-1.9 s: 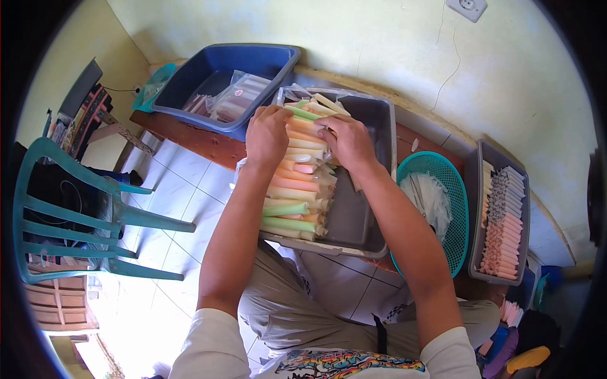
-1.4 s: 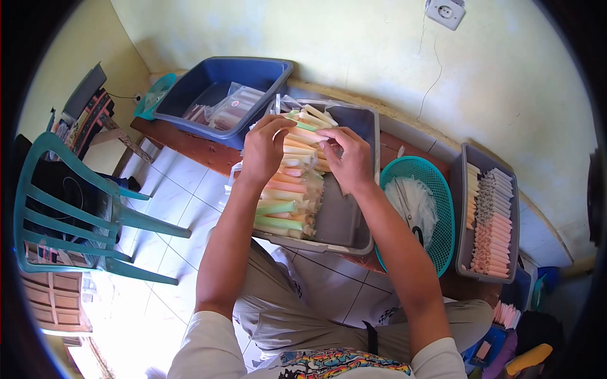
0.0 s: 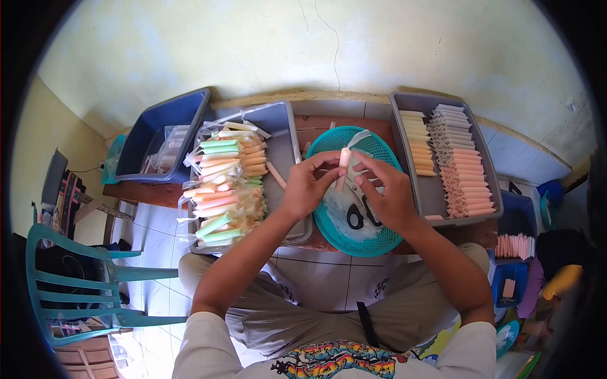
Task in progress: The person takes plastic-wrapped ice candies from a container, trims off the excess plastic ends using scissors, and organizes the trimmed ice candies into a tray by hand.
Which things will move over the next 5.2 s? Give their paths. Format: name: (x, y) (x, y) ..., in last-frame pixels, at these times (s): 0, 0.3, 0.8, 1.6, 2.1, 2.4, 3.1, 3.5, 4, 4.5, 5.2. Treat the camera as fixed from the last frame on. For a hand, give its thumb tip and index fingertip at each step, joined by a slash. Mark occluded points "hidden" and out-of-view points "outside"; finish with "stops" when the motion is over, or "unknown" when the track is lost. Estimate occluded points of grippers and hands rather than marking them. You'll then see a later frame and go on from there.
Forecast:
pale orange ice candy: (342, 169) (346, 174) (349, 178) (336, 172) (326, 167) (325, 168) (323, 164) (304, 156) (319, 165) stops
black-handled scissors: (359, 204) (359, 204) (359, 204) (359, 204) (359, 204) (358, 199) (363, 191) (367, 186) (360, 194) stops
left hand: (342, 171)/(344, 157) (349, 184)/(351, 164) (351, 187)/(354, 167) (334, 181)/(340, 165) (326, 174)/(329, 161) (326, 176)/(334, 162) (319, 171)/(324, 157) (301, 162)/(304, 148) (315, 172)/(319, 159) stops
right hand: (357, 178)/(356, 151) (363, 159)/(359, 153) (370, 157)/(372, 146) (379, 158)/(379, 152) (366, 177)/(365, 166) (360, 218)/(361, 187) (364, 213)/(363, 181) (361, 216)/(367, 178) (356, 224)/(354, 176) stops

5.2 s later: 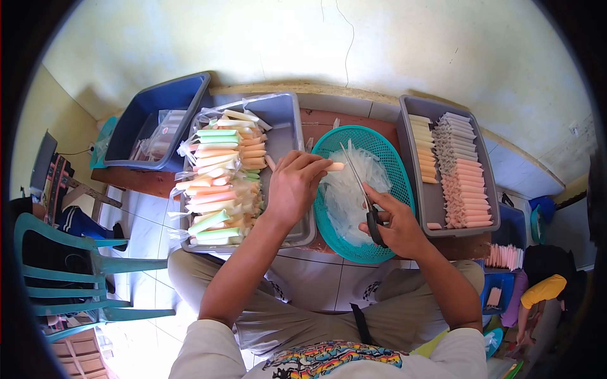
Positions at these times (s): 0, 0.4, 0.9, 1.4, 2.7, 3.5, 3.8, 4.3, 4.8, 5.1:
pale orange ice candy: (326, 167) (325, 164) (324, 166) (327, 169) (338, 169) (433, 142) (435, 141) (424, 148) stops
left hand: (323, 173)/(329, 161) (320, 170)/(329, 158) (319, 171)/(327, 159) (321, 172)/(331, 164) (334, 178)/(346, 153) (431, 138)/(422, 124) (429, 143)/(425, 130) (415, 150)/(415, 145) (415, 153)/(413, 149) (416, 153)/(413, 150)
right hand: (361, 229)/(363, 182) (360, 226)/(364, 181) (358, 227)/(361, 182) (359, 227)/(363, 184) (359, 221)/(353, 189) (445, 155)/(445, 149) (445, 145)/(445, 143) (433, 146)/(428, 148) stops

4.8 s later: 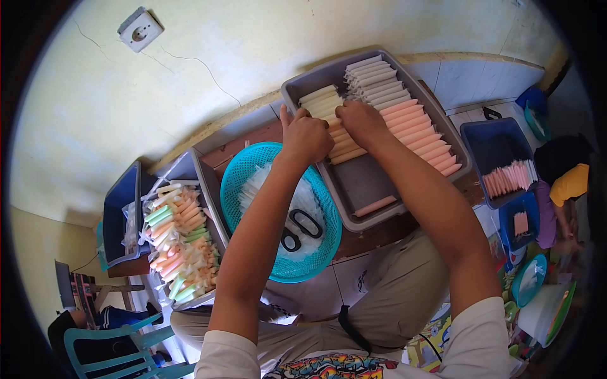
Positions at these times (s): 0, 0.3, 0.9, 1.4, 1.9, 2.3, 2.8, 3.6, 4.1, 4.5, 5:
left hand: (323, 136)/(323, 130) (324, 135)/(324, 131) (326, 134)/(326, 122) (295, 161)/(290, 145) (220, 226)/(213, 217) (169, 239)/(164, 232) (131, 224)/(131, 218) (145, 221)/(146, 215) (146, 222)/(147, 220) (149, 220)/(151, 219) (150, 220)/(152, 217)
right hand: (344, 115)/(344, 117) (344, 114)/(344, 115) (357, 113)/(350, 107) (324, 139)/(321, 124) (247, 228)/(235, 214) (191, 244)/(178, 232) (145, 218)/(139, 210) (148, 210)/(146, 207) (146, 208)/(144, 205) (155, 210)/(151, 202) (158, 212)/(155, 202)

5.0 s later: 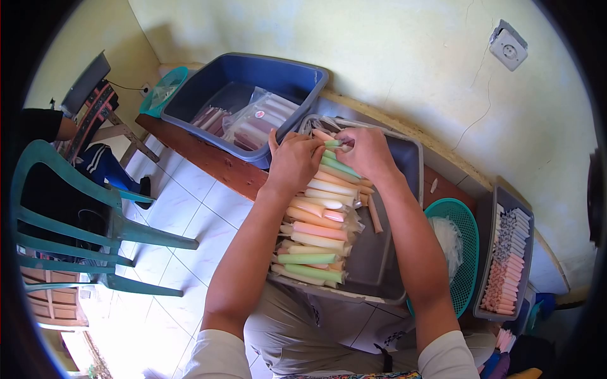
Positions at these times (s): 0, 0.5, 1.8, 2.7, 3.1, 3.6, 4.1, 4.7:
pink ice candy: hidden hidden (324, 140) (325, 140) (326, 143) (329, 142) (339, 125) (388, 158)
left hand: (321, 148)/(320, 147) (321, 148)/(323, 140) (322, 155)/(318, 147) (320, 147)/(318, 151) (321, 147)/(318, 152) (321, 147)/(320, 150) (320, 134)/(315, 132) (383, 156)/(374, 139)
right hand: (337, 152)/(339, 138) (342, 144)/(339, 138) (349, 164)/(348, 154) (335, 145)/(335, 138) (338, 148)/(339, 145) (341, 147)/(340, 146) (359, 134)/(361, 126) (392, 193)/(400, 173)

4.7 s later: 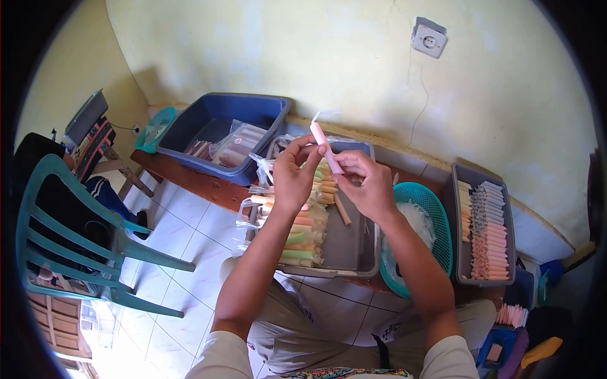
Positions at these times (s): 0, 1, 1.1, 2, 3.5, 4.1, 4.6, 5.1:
black-handled scissors: hidden (409, 247) (410, 246) (429, 243) (425, 243) (424, 240) (413, 241) (412, 243)
pink ice candy: (326, 149) (416, 207) (416, 209) (393, 192) (405, 212) stops
left hand: (321, 148)/(316, 138) (414, 212)/(413, 198) (413, 214)/(413, 201) (391, 198)/(393, 182) (397, 219)/(406, 207) (394, 216)/(406, 204) (400, 215)/(410, 192) (404, 217)/(404, 185)
right hand: (336, 174)/(338, 157) (406, 270)/(413, 250) (405, 267)/(413, 251) (417, 275)/(427, 234) (413, 265)/(422, 229) (410, 262)/(424, 229) (411, 261)/(414, 232) (412, 264)/(414, 236)

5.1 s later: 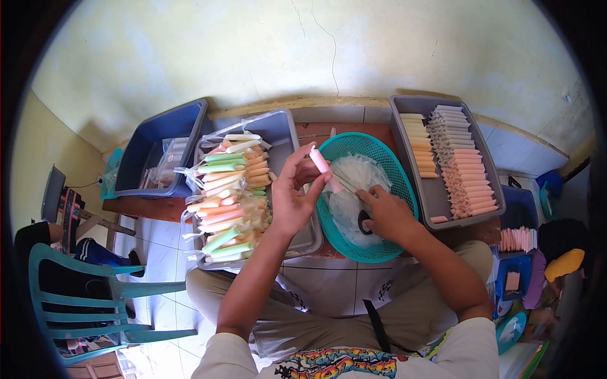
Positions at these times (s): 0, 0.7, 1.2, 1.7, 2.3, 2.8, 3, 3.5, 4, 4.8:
pink ice candy: (325, 171) (415, 165) (447, 180) (439, 206) (436, 213) stops
left hand: (327, 179)/(312, 144) (407, 164)/(395, 147) (430, 184)/(432, 174) (425, 198)/(424, 195) (424, 204)/(422, 205) (424, 205)/(422, 206) (425, 203)/(423, 204) (432, 178)/(444, 173) (413, 173)/(422, 163) (316, 192)/(315, 182)
right hand: (369, 221)/(362, 191) (424, 177)/(422, 165) (455, 181)/(455, 176) (449, 205)/(444, 203) (443, 203)/(441, 204) (443, 204)/(442, 205) (442, 205)/(441, 205) (456, 189)/(451, 179) (449, 173)/(447, 160) (355, 193)/(349, 176)

